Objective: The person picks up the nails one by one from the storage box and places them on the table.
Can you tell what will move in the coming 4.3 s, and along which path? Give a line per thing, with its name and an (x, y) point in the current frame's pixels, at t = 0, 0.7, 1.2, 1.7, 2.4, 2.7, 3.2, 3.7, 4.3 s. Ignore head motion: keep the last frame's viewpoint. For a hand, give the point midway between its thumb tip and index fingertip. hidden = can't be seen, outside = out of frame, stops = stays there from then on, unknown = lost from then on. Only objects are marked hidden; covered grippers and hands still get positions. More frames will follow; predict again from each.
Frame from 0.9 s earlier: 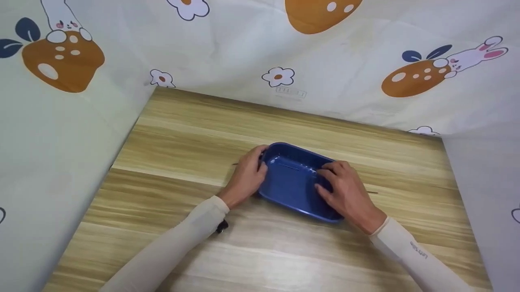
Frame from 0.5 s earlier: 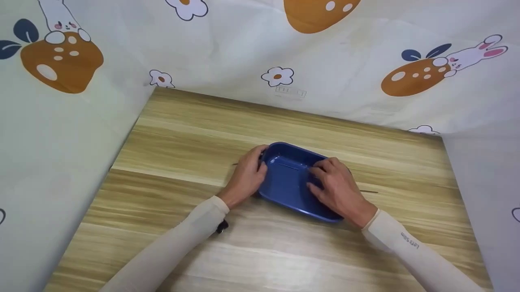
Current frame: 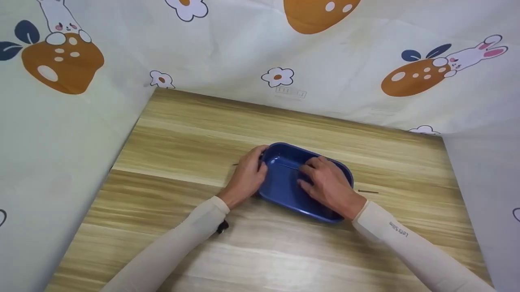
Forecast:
thin metal nail: (290, 166) (290, 166) (289, 166) (290, 169) (290, 174) (292, 176) (293, 175) (299, 171) (323, 173)
right hand: (296, 178) (292, 174) (293, 176) (294, 178) (297, 179) (299, 181) (300, 181) (307, 179) (330, 180)

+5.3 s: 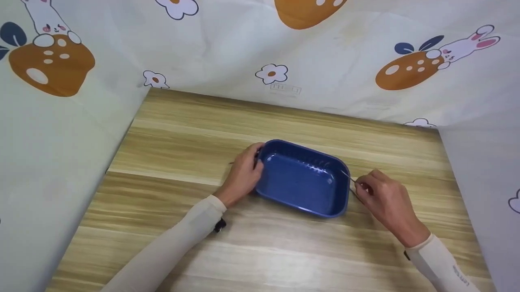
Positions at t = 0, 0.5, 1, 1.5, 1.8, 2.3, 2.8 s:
thin metal nail: (349, 178) (358, 183) (361, 191) (366, 193) (367, 192) (369, 194) (370, 195)
right hand: (357, 189) (365, 195) (368, 200) (370, 202) (371, 202) (374, 203) (377, 204)

